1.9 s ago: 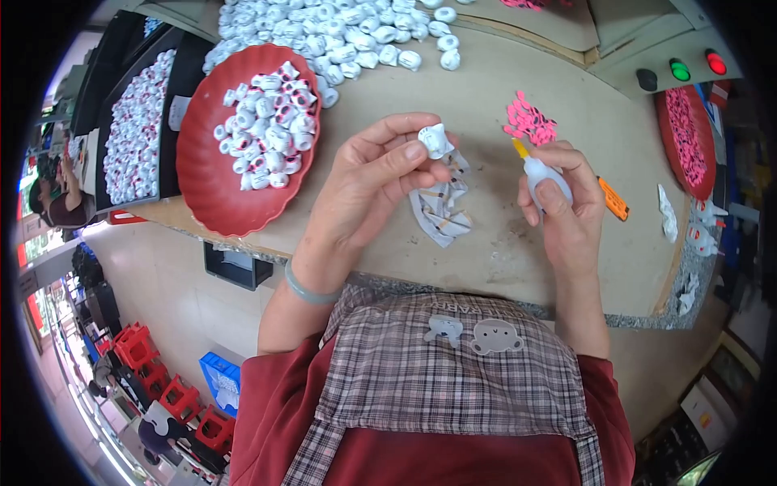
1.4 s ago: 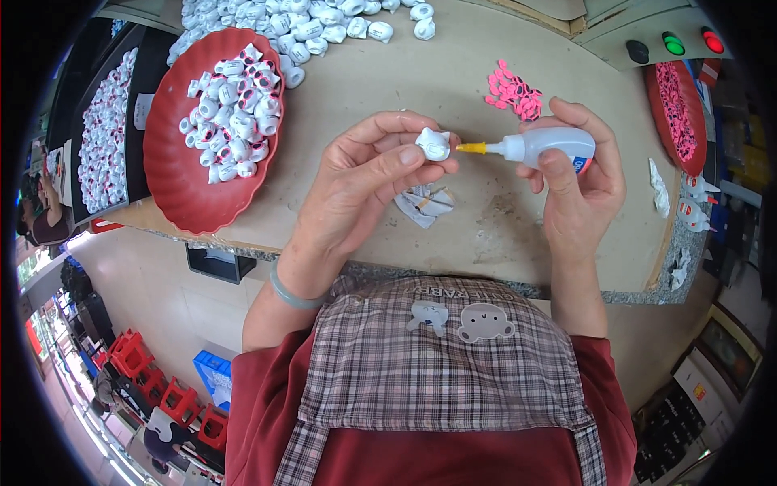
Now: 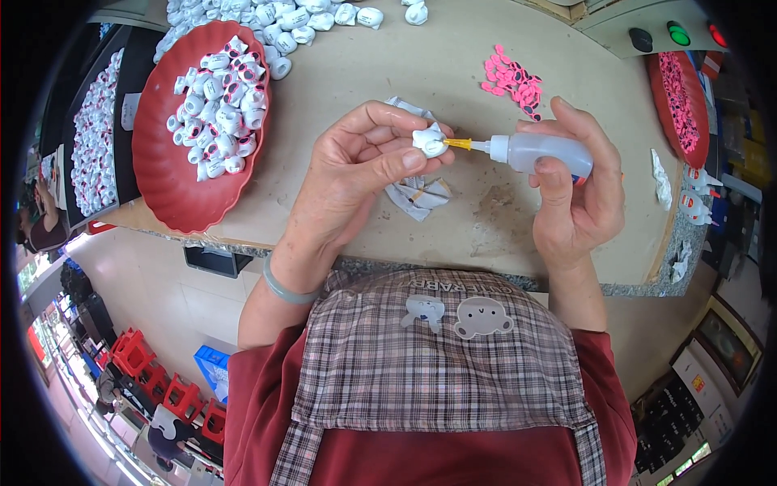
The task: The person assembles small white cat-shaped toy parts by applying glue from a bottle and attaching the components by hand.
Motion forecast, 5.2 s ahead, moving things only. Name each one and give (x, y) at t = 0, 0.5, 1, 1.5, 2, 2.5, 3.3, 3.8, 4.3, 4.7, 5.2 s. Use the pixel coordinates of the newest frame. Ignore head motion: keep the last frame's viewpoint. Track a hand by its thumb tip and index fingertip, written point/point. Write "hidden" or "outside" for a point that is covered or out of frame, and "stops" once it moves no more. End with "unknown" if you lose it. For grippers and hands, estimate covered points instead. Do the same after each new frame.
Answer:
glue bottle with yellow nozzle: (540, 153) (535, 156) (532, 154) (545, 155) (546, 154) (542, 152) (539, 104) (522, 98) (536, 85) (519, 109) (539, 99)
white toy cat head: (429, 141) (425, 133) (424, 130) (431, 138) (424, 136) (429, 135) (404, 129) (381, 123) (357, 117) (356, 118) (374, 125)
left hand: (422, 155)/(426, 125) (419, 148)/(417, 118) (419, 143)/(419, 113) (411, 145)/(427, 117) (404, 145)/(422, 116) (410, 144)/(428, 114) (387, 142)/(405, 104) (363, 136)/(381, 97) (337, 132)/(354, 91) (334, 132)/(352, 91) (358, 135)/(373, 98)
right hand: (546, 156)/(561, 100) (518, 160)/(550, 112) (517, 162)/(550, 111) (556, 160)/(572, 102) (553, 158)/(573, 104) (549, 154)/(560, 99) (516, 105)/(525, 90) (511, 99)/(511, 85) (511, 91)/(514, 70) (505, 106)/(502, 92) (502, 110)/(500, 100)

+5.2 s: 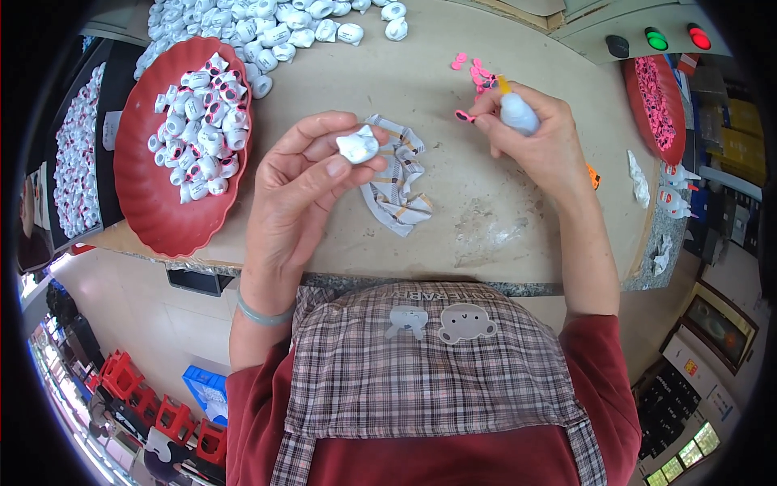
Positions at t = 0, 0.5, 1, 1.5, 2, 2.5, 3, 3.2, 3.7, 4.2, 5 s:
glue bottle with yellow nozzle: (517, 112) (494, 152) (484, 152) (476, 174) (481, 176) (479, 177) (479, 180) (479, 180) (477, 179) (470, 179) (491, 157)
white toy cat head: (357, 146) (413, 166) (418, 172) (414, 170) (420, 168) (419, 168) (415, 166) (415, 169) (415, 171) (416, 172) (362, 136)
tiny pink toy sunglasses: (466, 117) (430, 182) (429, 180) (424, 179) (428, 176) (426, 176) (423, 175) (422, 178) (421, 181) (425, 177) (358, 134)
left hand: (342, 157)/(355, 118) (404, 178)/(415, 145) (412, 188)/(420, 153) (417, 189)/(420, 155) (419, 186)/(426, 150) (420, 186)/(426, 154) (415, 186)/(422, 153) (416, 188)/(422, 154) (418, 186)/(424, 158) (416, 183)/(426, 159) (331, 143)/(364, 109)
right hand: (481, 124)/(479, 114) (448, 174)/(461, 153) (441, 175)/(453, 154) (439, 178)/(456, 156) (437, 179)/(451, 153) (435, 179)/(447, 153) (432, 178)/(446, 155) (434, 179)/(445, 156) (432, 178)/(443, 156) (428, 178)/(443, 156) (449, 157)/(453, 140)

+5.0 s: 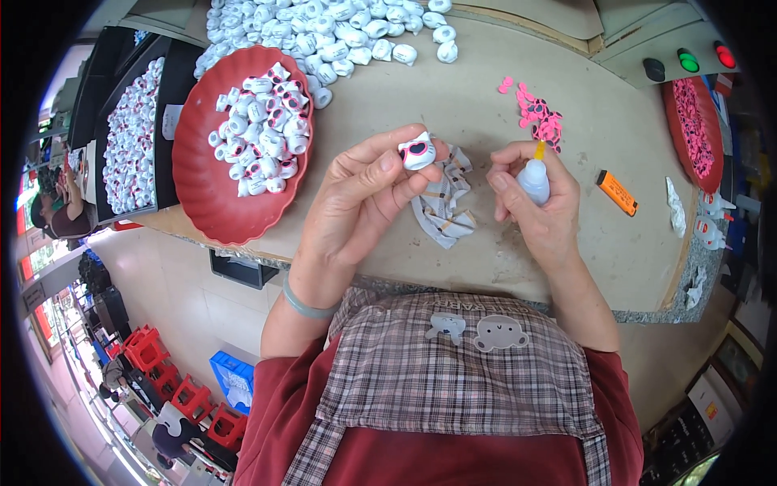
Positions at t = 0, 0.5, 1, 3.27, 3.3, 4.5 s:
glue bottle with yellow nozzle: (533, 180) (538, 184) hidden (572, 167) (572, 169) (560, 183)
white toy cat head: (416, 152) (265, 102) (311, 107) hidden hidden hidden
white toy cat head: (404, 53) (404, 53) (404, 53) (463, 164) (464, 166) (467, 171)
tiny pink toy sunglasses: (413, 149) (262, 96) (311, 94) hidden hidden hidden
left hand: (389, 156)/(419, 127) (246, 108)/(255, 80) (274, 104)/(314, 87) (457, 176)/(469, 147) (460, 179)/(471, 148) (462, 184)/(475, 152)

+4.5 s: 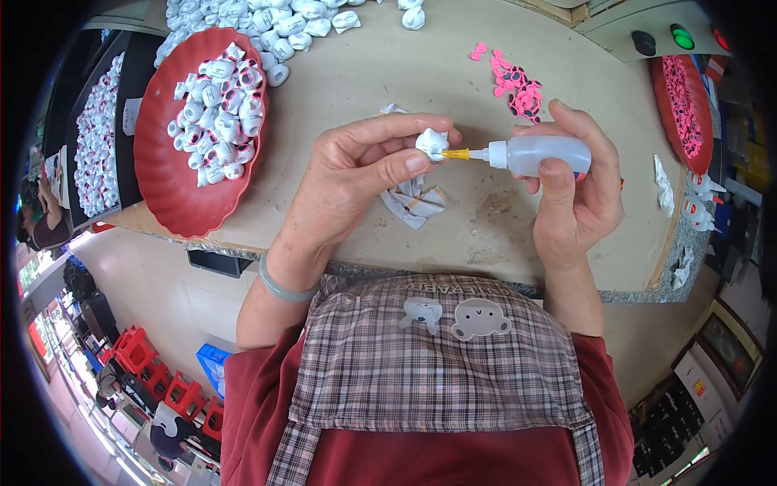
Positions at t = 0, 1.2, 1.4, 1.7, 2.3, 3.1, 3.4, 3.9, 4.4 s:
glue bottle with yellow nozzle: (539, 156) (533, 155) (539, 151) (548, 152) (545, 150) (539, 150) (572, 133) (578, 124) (531, 119)
white toy cat head: (431, 143) (424, 137) (428, 136) (430, 138) (426, 136) (430, 140) (427, 137) (408, 136) hidden
left hand: (426, 158)/(441, 123) (422, 155)/(432, 118) (419, 153)/(433, 118) (415, 150)/(435, 112) (411, 149)/(432, 112) (413, 149)/(435, 114) (409, 149)/(431, 113) (391, 150)/(411, 112) unknown
right hand: (544, 159)/(556, 107) (533, 158)/(550, 109) (542, 159)/(557, 105) (562, 161)/(572, 103) (550, 157)/(567, 107) (544, 154)/(555, 103) (579, 130)/(589, 93) (550, 117)/(556, 105) (521, 115)/(515, 100)

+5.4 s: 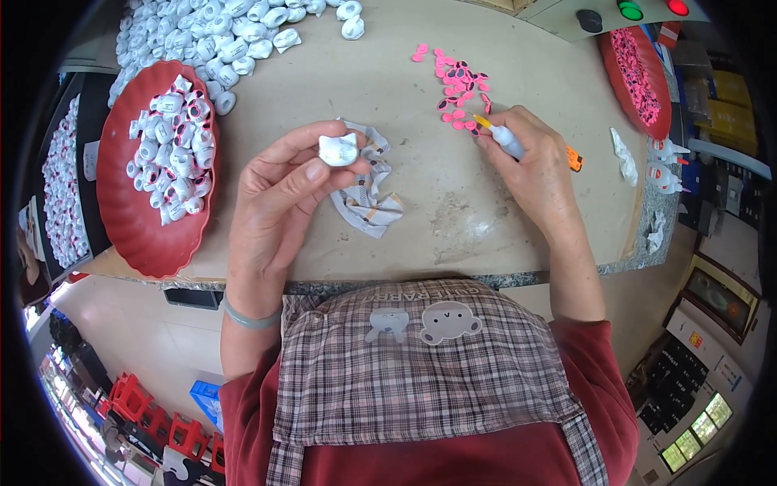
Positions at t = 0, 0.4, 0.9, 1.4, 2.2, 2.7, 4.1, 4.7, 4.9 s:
glue bottle with yellow nozzle: (506, 141) (513, 163) (471, 168) (454, 175) (460, 181) (441, 171) (462, 146) (475, 150) (470, 147)
white toy cat head: (339, 149) (389, 170) (395, 177) (395, 175) (390, 171) (374, 164) (358, 148) (199, 132) hidden
tiny pink toy sunglasses: (475, 129) (448, 170) (405, 189) (402, 183) (398, 182) (385, 171) (362, 153) (215, 134) hidden
left hand: (322, 163)/(340, 124) (377, 184)/(388, 144) (388, 191)/(401, 153) (394, 190)/(407, 158) (389, 184)/(394, 150) (379, 177)/(377, 147) (345, 159)/(358, 134) (203, 150)/(195, 121) (185, 123)/(170, 87)
right hand: (487, 138)/(496, 127) (456, 174)/(463, 165) (418, 192)/(439, 170) (407, 185)/(429, 163) (406, 180)/(432, 157) (401, 169)/(402, 147) (414, 150)/(406, 126) (434, 147)/(421, 119) (430, 148)/(416, 127)

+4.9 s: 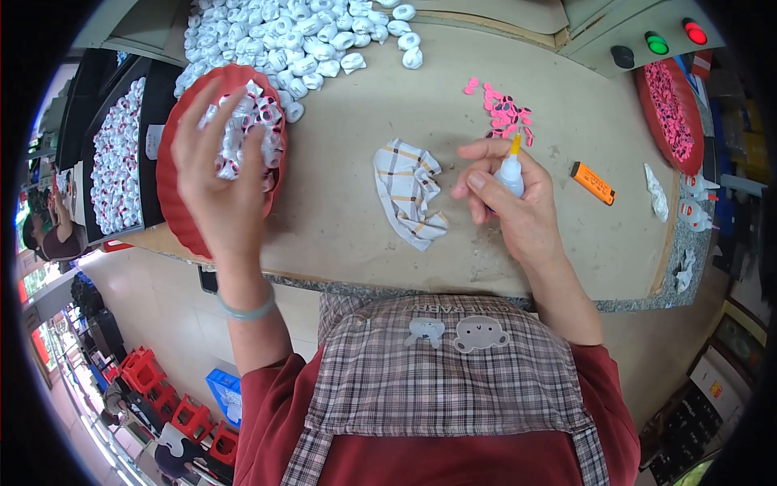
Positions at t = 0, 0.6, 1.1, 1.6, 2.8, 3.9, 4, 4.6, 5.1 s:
glue bottle with yellow nozzle: (509, 176) (511, 182) (519, 167) (540, 160) (522, 183) (523, 183) (532, 182) (528, 184) (525, 187)
white toy cat head: (412, 58) (413, 57) (418, 148) (426, 168) (432, 170) (427, 166) (430, 168) (427, 166) (424, 164)
left hand: (258, 127)/(247, 93) (418, 66)/(411, 46) (405, 145)/(423, 125) (414, 183)/(428, 148) stops
right hand: (474, 174)/(463, 154) (475, 180)/(467, 159) (511, 169)/(510, 139) (522, 165)/(544, 116) (515, 187)/(533, 139) (515, 191)/(538, 142) (529, 188)/(548, 140) (522, 190)/(546, 144) (513, 194)/(540, 147)

